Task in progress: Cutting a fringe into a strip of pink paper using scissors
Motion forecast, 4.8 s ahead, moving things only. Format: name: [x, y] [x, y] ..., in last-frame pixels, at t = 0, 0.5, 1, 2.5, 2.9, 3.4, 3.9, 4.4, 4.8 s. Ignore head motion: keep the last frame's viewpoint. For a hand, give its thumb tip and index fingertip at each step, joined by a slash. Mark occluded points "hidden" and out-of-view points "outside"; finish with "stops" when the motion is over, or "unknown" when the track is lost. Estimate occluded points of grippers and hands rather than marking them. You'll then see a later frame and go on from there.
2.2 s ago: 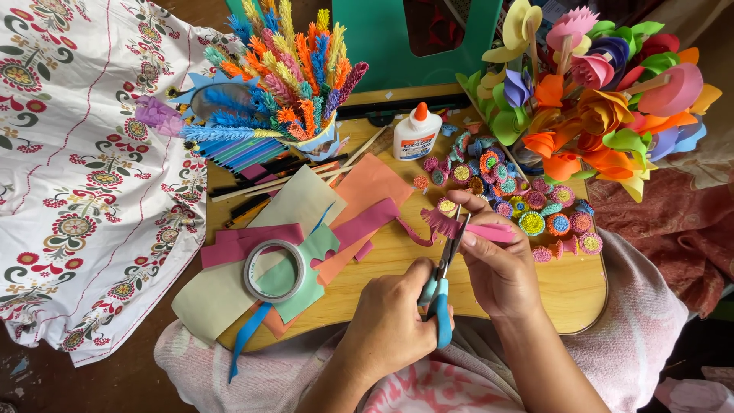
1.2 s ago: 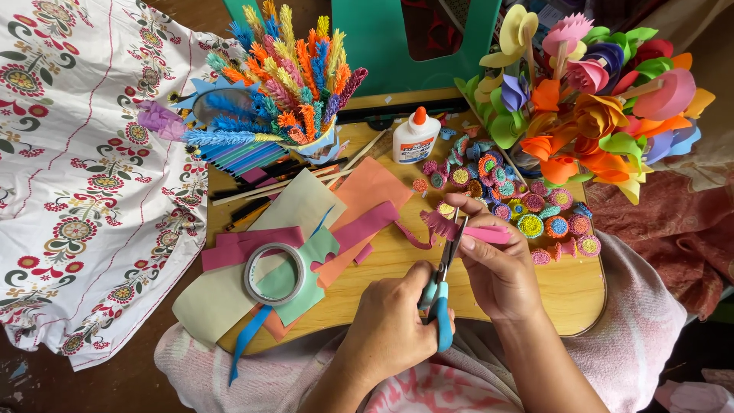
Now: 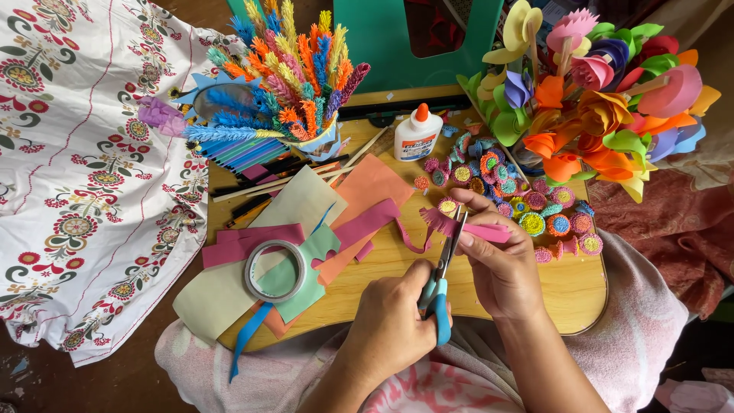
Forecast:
blue-handled scissors: [439, 278] [439, 278] [438, 277] [441, 278] [442, 279] [439, 284] [441, 291] stops
left hand: [441, 304]/[428, 295] [438, 303]/[426, 296] [435, 300]/[425, 293] [442, 308]/[427, 297] [441, 308]/[427, 299] [424, 318]/[426, 283] [422, 329]/[427, 291] [429, 328]/[436, 289] [436, 330]/[443, 295]
right hand: [462, 238]/[463, 234] [462, 238]/[463, 235] [462, 237]/[463, 235] [461, 239]/[463, 237] [463, 239]/[465, 239] [474, 238]/[471, 226] [479, 243]/[475, 238] [482, 243]/[481, 237] [483, 246]/[482, 237]

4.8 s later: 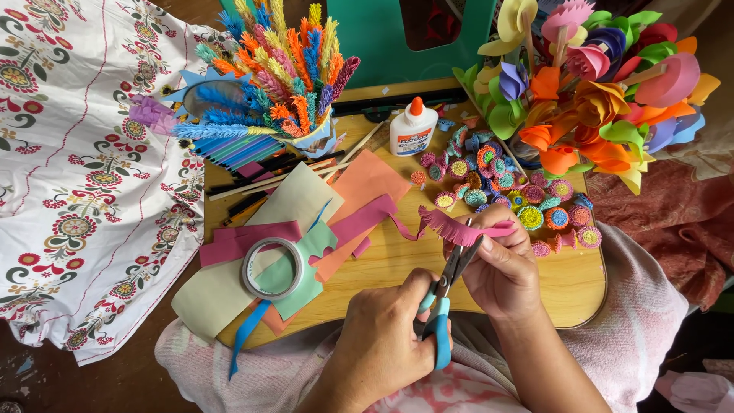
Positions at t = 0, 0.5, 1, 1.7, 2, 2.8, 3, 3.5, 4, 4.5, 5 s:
blue-handled scissors: [442, 290] [443, 290] [444, 290] [443, 290] [441, 290] [439, 295] [441, 293] [441, 285] [437, 278] stops
left hand: [434, 327]/[440, 292] [436, 324]/[440, 299] [435, 326]/[442, 299] [437, 320]/[439, 301] [435, 319]/[438, 301] [425, 336]/[433, 300] [429, 331]/[436, 290] [429, 326]/[436, 284] [432, 309]/[430, 284] [428, 306]/[419, 294] [441, 309]/[424, 292]
right hand: [481, 242]/[479, 233] [482, 243]/[481, 238] [484, 242]/[483, 239] [483, 241]/[482, 237] [483, 243]/[482, 236] [483, 238]/[482, 238] [481, 239]/[480, 238] [476, 243]/[474, 238] [472, 241]/[468, 236] [461, 237]/[461, 239] [460, 236]/[462, 241]

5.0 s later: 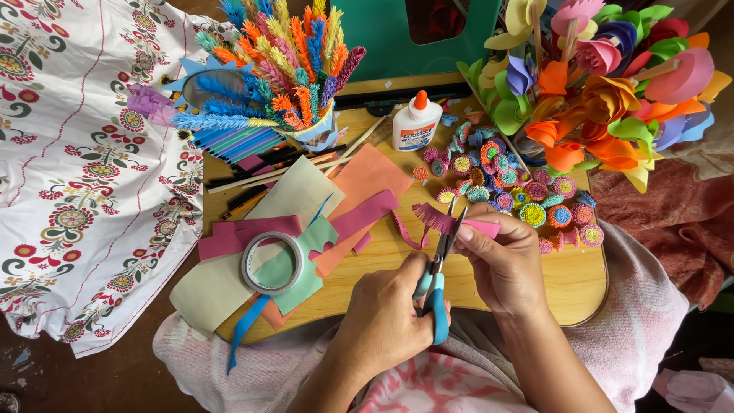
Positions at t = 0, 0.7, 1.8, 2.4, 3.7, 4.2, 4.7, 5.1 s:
left hand: [441, 306]/[425, 289] [439, 301]/[427, 290] [434, 301]/[422, 290] [418, 302]/[419, 287] [420, 301]/[417, 290] stops

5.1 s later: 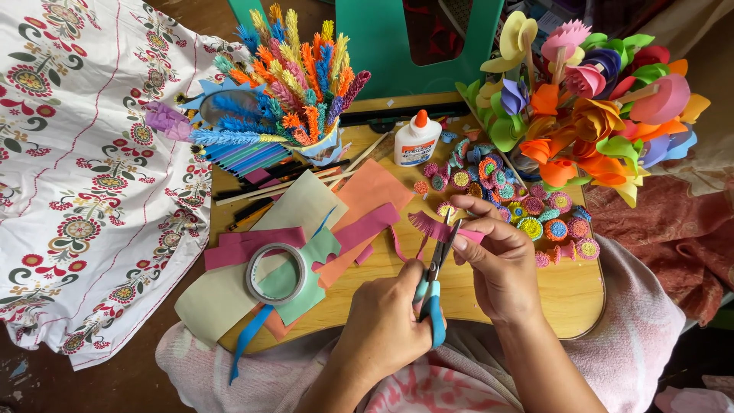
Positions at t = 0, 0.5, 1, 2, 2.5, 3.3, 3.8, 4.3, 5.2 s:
blue-handled scissors: [432, 278] [434, 279] [433, 278] [433, 281] [441, 290] stops
left hand: [424, 304]/[420, 295] [429, 300]/[421, 297] [431, 300]/[420, 299] [425, 307]/[425, 295] [426, 329]/[432, 304] [432, 320]/[433, 302] stops
right hand: [454, 241]/[462, 247] [455, 242]/[460, 236] [456, 239]/[460, 235] [457, 242]/[462, 236] [476, 250]/[480, 246] stops

